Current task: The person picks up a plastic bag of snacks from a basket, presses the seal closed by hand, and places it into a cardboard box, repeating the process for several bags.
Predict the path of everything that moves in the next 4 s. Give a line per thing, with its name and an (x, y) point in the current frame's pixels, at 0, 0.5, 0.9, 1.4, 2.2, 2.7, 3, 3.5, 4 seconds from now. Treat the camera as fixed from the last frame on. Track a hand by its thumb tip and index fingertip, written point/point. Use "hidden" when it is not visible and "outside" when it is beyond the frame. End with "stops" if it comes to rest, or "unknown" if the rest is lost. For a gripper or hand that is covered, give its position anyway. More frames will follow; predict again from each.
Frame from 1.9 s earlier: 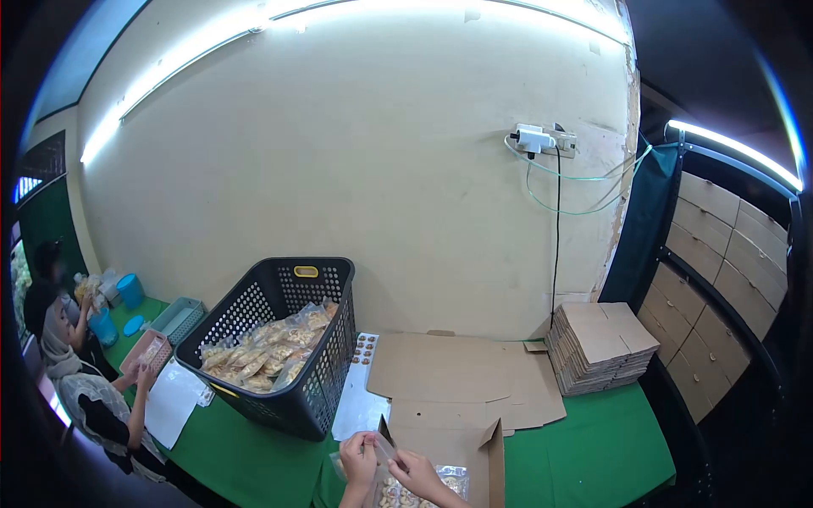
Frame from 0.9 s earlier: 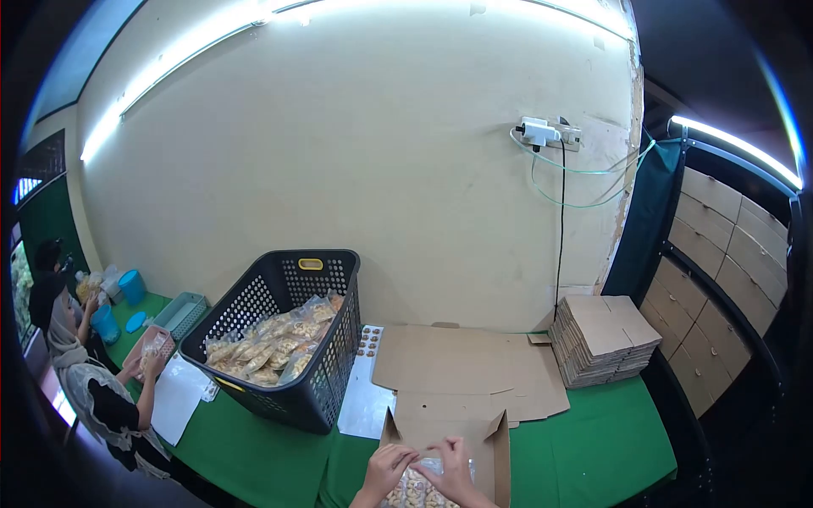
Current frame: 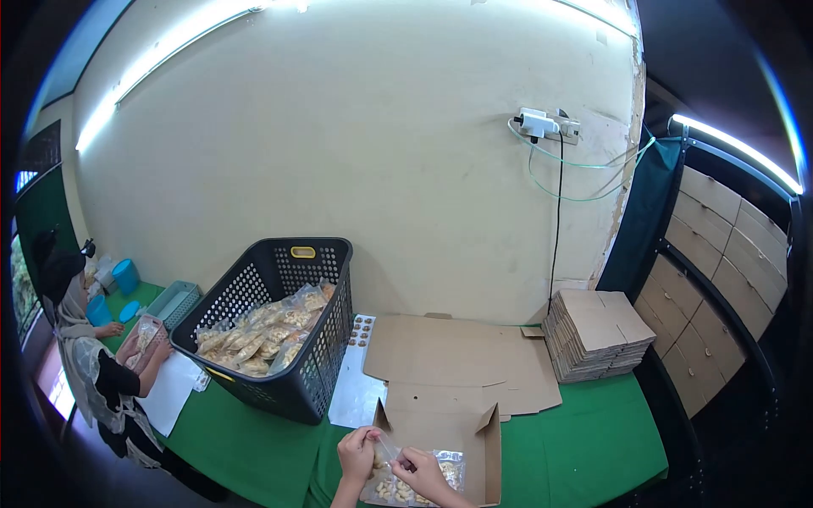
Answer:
clear bag of snacks: (384, 460) (435, 429) (422, 423) (437, 438) (474, 468) (467, 480) (473, 477) (463, 483) (463, 483)
left hand: (372, 432)/(377, 432) (422, 458)/(413, 428) (412, 443)/(407, 422) (436, 463)/(428, 460) (436, 498)/(442, 471) (424, 494)/(435, 475) (437, 479)/(427, 450) (210, 371)/(190, 355) (226, 371)/(224, 359)
right hand: (391, 463)/(402, 464) (465, 427)/(457, 427) (454, 431)/(460, 421) (443, 458)/(443, 454) (473, 473)/(484, 468) (455, 485)/(464, 469) (456, 487)/(465, 470) (401, 446)/(405, 432) (264, 330)/(258, 319)

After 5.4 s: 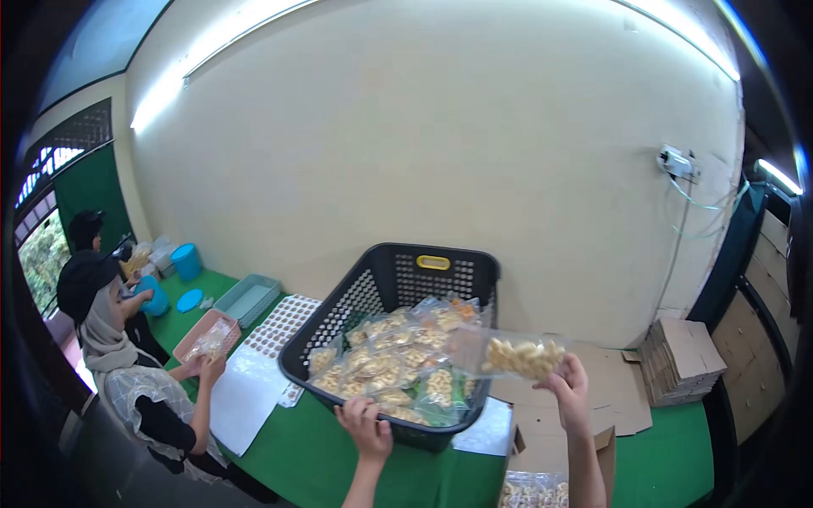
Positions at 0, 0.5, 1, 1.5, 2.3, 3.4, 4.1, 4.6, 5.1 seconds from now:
clear bag of snacks: (511, 356) (600, 430) (578, 439) (586, 452) (594, 457) (581, 456) stops
left hand: (386, 419)/(379, 408) (512, 466)/(508, 458) (576, 454)/(567, 443) (580, 469)/(574, 461) (592, 469)/(586, 460) (579, 473)/(574, 474) (577, 483)/(573, 480) (582, 473)/(576, 471) (580, 471)/(573, 474)
right hand: (550, 378)/(554, 354) (604, 459)/(617, 443) (598, 470)/(615, 444) (599, 462)/(595, 455) (599, 463)/(591, 458) (588, 472)/(581, 465) (591, 479)/(582, 477) (589, 466)/(580, 468) (586, 469)/(576, 475)

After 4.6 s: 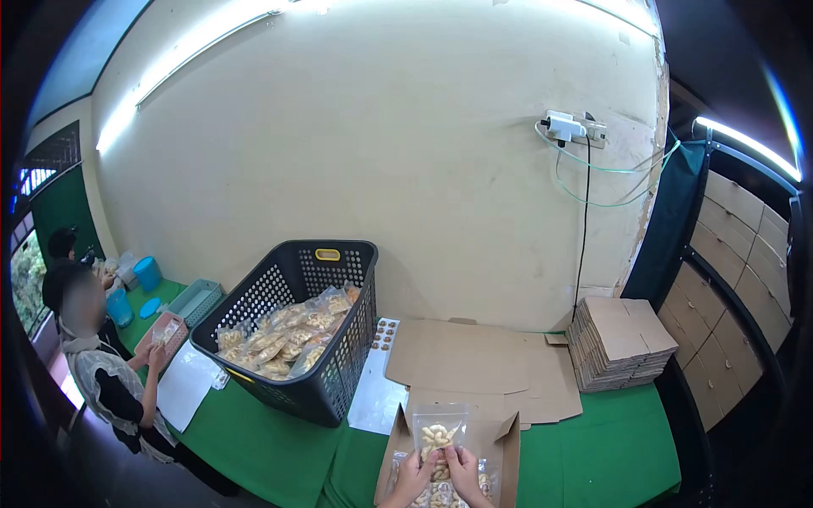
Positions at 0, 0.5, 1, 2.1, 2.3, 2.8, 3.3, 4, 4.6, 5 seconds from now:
clear bag of snacks: (438, 439) (439, 443) (449, 438) (443, 438) (444, 442) (442, 449) (422, 470) (424, 486) (371, 477) (335, 470)
left hand: (435, 454)/(434, 453) (437, 454)/(436, 456) (446, 455)/(446, 453) (442, 456)/(443, 454) (436, 456)/(438, 458) (438, 459)/(428, 468) (416, 442)/(417, 436) (428, 451)/(427, 450) (362, 443)/(366, 448) (331, 436)/(335, 446)
right hand: (446, 449)/(441, 450) (448, 452)/(441, 458) (459, 447)/(453, 452) (451, 452)/(449, 453) (446, 463)/(448, 459) (443, 465)/(439, 462) (428, 481)/(433, 469) (436, 454)/(439, 458) (393, 470)/(399, 474) (358, 473)/(365, 476)

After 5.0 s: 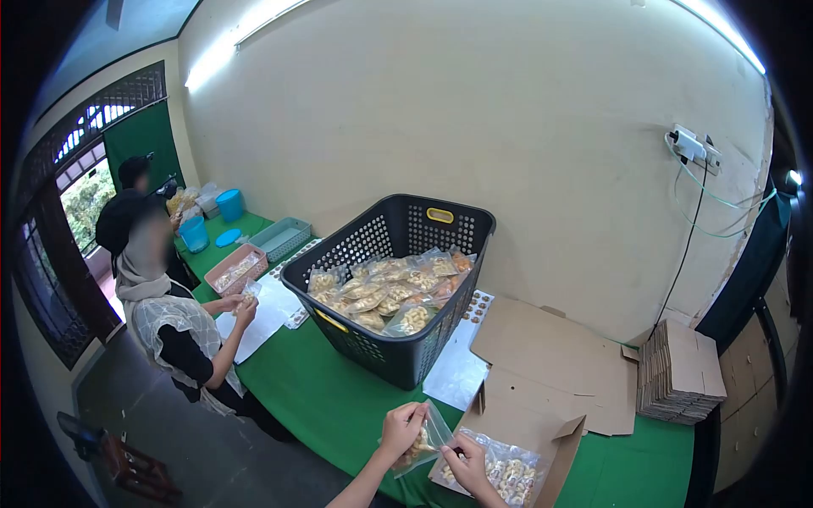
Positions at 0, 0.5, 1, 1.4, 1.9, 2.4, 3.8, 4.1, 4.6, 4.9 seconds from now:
clear bag of snacks: (419, 441) (416, 422) (388, 415) (373, 400) (413, 411) (450, 421) (490, 396) (488, 402) (500, 417) (499, 435)
left hand: (426, 405)/(424, 415) (420, 424)/(422, 403) (394, 398)/(395, 396) (367, 371)/(370, 376) (415, 426)/(415, 399) (449, 413)/(454, 406) (451, 409)/(450, 385) (453, 396)/(458, 396) (472, 412)/(473, 416) (477, 431)/(473, 411)
right hand: (444, 448)/(449, 451) (413, 422)/(421, 418) (395, 407)/(404, 408) (374, 414)/(384, 416) (416, 413)/(418, 421) (452, 411)/(470, 401) (532, 405)/(528, 401) (521, 416)/(517, 413) (524, 431)/(522, 429) (519, 447)/(519, 442)

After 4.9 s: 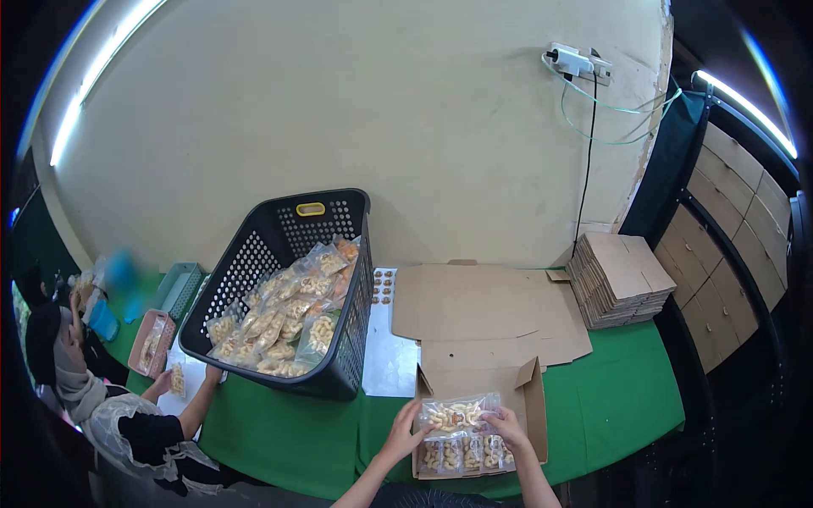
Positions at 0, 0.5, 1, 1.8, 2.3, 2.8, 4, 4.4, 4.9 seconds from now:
clear bag of snacks: (457, 414) (453, 394) (447, 396) (433, 400) stops
clear bag of snacks: hidden hidden hidden hidden hidden (254, 320) (359, 386) (446, 405) (468, 422)
left hand: (433, 423)/(420, 404) (435, 440)/(409, 413) (437, 444)/(410, 414) (275, 396)/(272, 385) (256, 377)/(256, 369) (261, 380)/(262, 369) (349, 409)/(340, 394) (444, 421)/(438, 416) (466, 434)/(463, 431)
right hand: (483, 418)/(481, 411) (469, 397)/(471, 391) (466, 395)/(478, 381) (431, 383)/(441, 366) (224, 296)/(216, 282) (237, 313)/(261, 302) (375, 382)/(373, 372) (455, 418)/(454, 408) (484, 422)/(477, 421)

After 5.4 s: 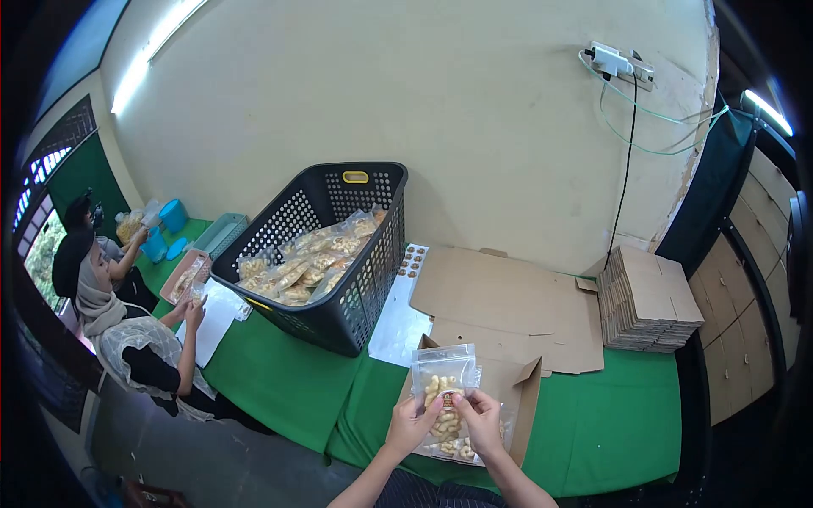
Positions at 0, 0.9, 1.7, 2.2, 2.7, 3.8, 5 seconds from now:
clear bag of snacks: (443, 392) (460, 392) (458, 389) (459, 390) (462, 394) (458, 395) (459, 405)
left hand: (440, 401)/(439, 399) (456, 396)/(456, 399) (450, 389)/(452, 392) (452, 399)/(453, 395) (460, 407)/(459, 394) (455, 367)/(449, 373) (463, 388)/(462, 383)
right hand: (455, 397)/(453, 396) (475, 388)/(468, 394) (470, 386)/(466, 386) (468, 393)/(466, 390) (467, 405)/(468, 401) (463, 383)/(466, 388) (473, 388)/(489, 378)

